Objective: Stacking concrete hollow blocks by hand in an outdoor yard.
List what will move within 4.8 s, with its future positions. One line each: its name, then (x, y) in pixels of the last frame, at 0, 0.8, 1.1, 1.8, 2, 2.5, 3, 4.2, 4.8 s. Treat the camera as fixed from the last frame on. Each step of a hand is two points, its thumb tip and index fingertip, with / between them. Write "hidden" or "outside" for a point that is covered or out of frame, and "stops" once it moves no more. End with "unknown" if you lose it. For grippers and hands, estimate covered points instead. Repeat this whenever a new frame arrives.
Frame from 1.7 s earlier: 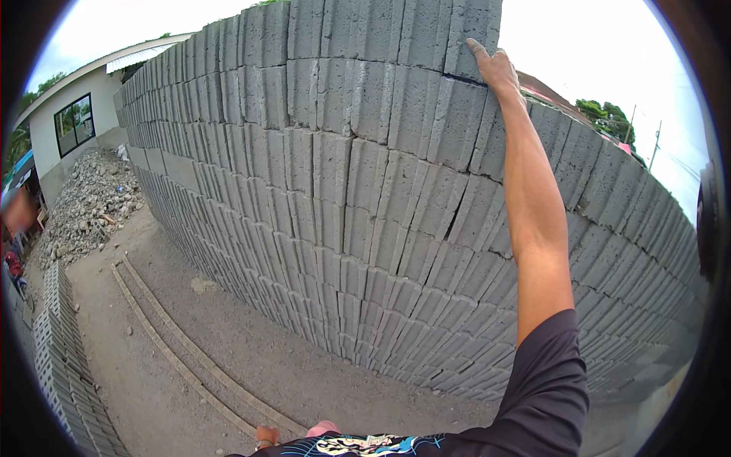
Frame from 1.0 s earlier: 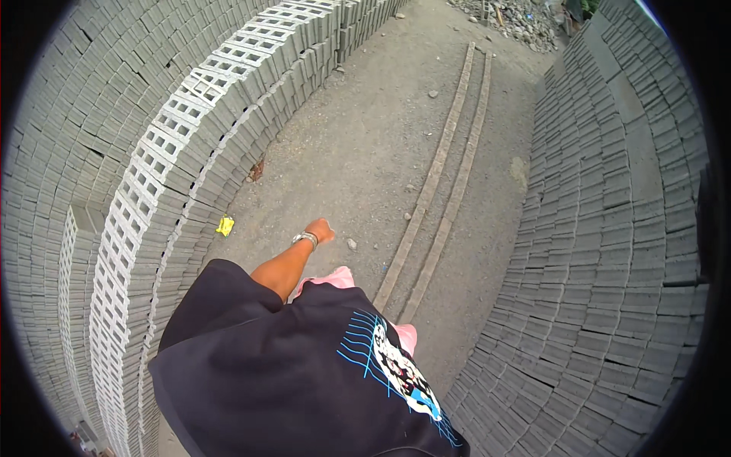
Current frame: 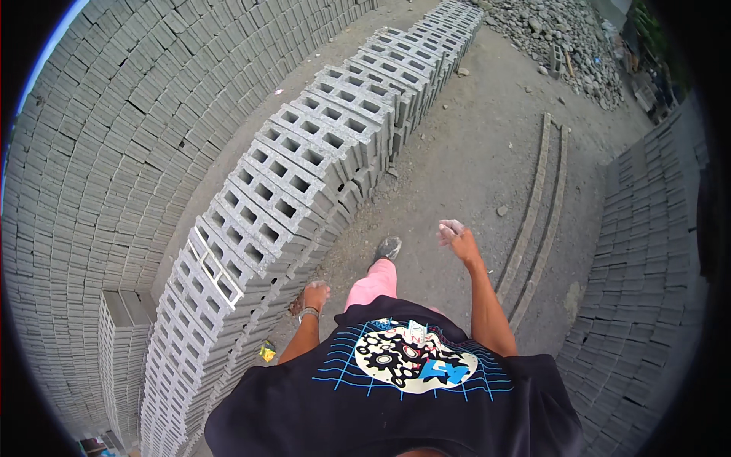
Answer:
gray concrete hollow block: (382, 71) (382, 71) (382, 71) (375, 74) (427, 87) (529, 200) (491, 351) hidden hidden
left hand: (324, 281)/(326, 279) (432, 69)/(426, 72) (423, 47)/(411, 44) (422, 58)/(409, 53) (458, 62)/(447, 60) (556, 183)/(550, 181) (522, 370)/(530, 364) unknown
right hand: (442, 225)/(442, 224) (531, 191)/(528, 198) (564, 171)/(563, 181) (506, 212)/(498, 221) (485, 217)/(476, 226) (396, 256)/(391, 252) (398, 358)/(383, 356) unknown

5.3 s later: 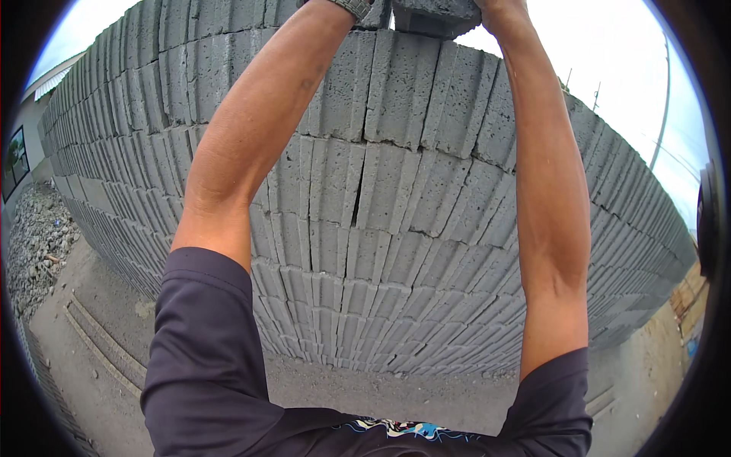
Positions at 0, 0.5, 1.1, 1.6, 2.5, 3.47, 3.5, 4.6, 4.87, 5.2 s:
gray concrete hollow block: (436, 15) (424, 11) outside hidden hidden hidden hidden hidden hidden hidden
left hand: outside outside (330, 255)/(327, 223) unknown
right hand: outside outside outside/(459, 2) (415, 108)/(435, 97) (140, 398)/(147, 399) (81, 382)/(86, 385) (81, 382)/(86, 385) unknown

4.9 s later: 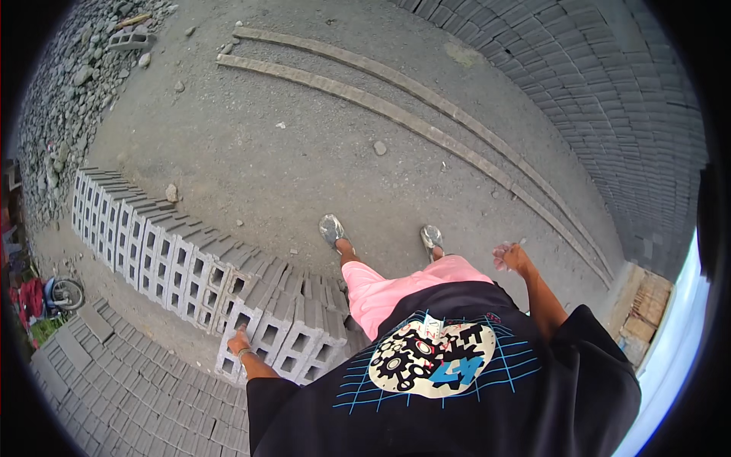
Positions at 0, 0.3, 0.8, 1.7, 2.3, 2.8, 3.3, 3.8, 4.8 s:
gray concrete hollow block: (240, 331) (294, 252) (542, 215) (627, 270) (651, 269) (688, 230) hidden hidden hidden
left hand: (243, 318)/(236, 333) (268, 263)/(259, 273) (507, 182)/(489, 178) (609, 260)/(606, 249) (645, 265)/(646, 262) (695, 236)/(696, 233) unknown
right hand: (497, 250)/(497, 249) (492, 276)/(490, 276) (500, 328)/(495, 327) (603, 290)/(602, 290) (631, 270)/(626, 269) (679, 228)/(681, 231) unknown

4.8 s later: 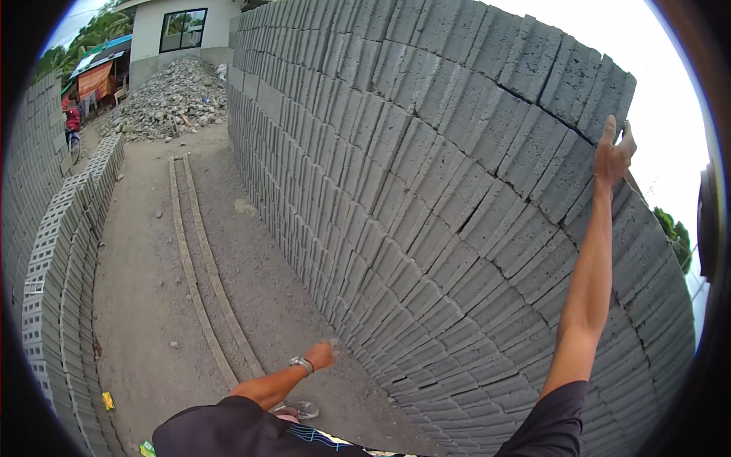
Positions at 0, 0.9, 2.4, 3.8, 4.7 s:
gray concrete hollow block: hidden hidden (69, 174) (77, 190) (128, 182)
left hand: (336, 352)/(334, 338) (149, 364)/(151, 368) (83, 219)/(83, 224) (78, 192)/(73, 193) (135, 177)/(137, 183)
right hand: (610, 116)/(626, 121) (273, 343)/(279, 347) (137, 214)/(140, 218) (111, 203)/(112, 209) (84, 274)/(84, 277)

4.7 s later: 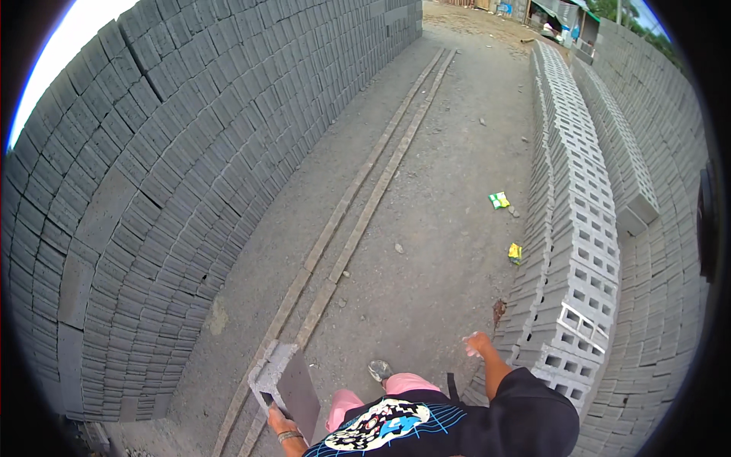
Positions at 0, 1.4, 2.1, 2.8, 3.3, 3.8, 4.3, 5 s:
gray concrete hollow block: (286, 388) (368, 43) outside outside outside outside hidden hidden
left hand: (270, 397)/(276, 398) (370, 47)/(363, 45) outside outside outside (391, 115)/(392, 124) (438, 155)/(442, 156) (480, 238)/(479, 237)
right hand: (463, 337)/(466, 341) (379, 78)/(384, 68) outside outside outside outside (378, 117)/(377, 119) (356, 260)/(354, 258)

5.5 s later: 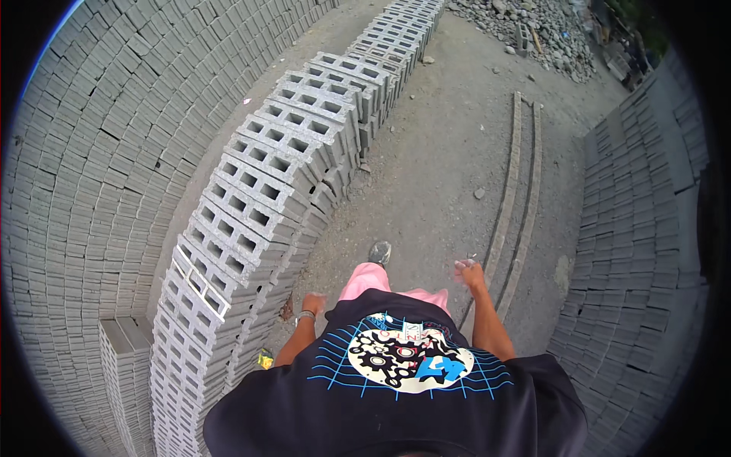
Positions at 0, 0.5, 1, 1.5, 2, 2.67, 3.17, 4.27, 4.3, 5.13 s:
gray concrete hollow block: (347, 69) (347, 69) (347, 76) (349, 83) (469, 142) (449, 418) outside hidden hidden hidden
left hand: (326, 297)/(325, 294) (370, 96)/(367, 100) (362, 81)/(348, 79) (360, 86)/(345, 81) (463, 131)/(455, 129) (454, 415)/(460, 410) outside unknown
right hand: (458, 260)/(459, 261) (479, 236)/(477, 242) (502, 199)/(501, 210) (430, 273)/(422, 281) (350, 285)/(343, 284) (358, 416)/(347, 413) outside unknown

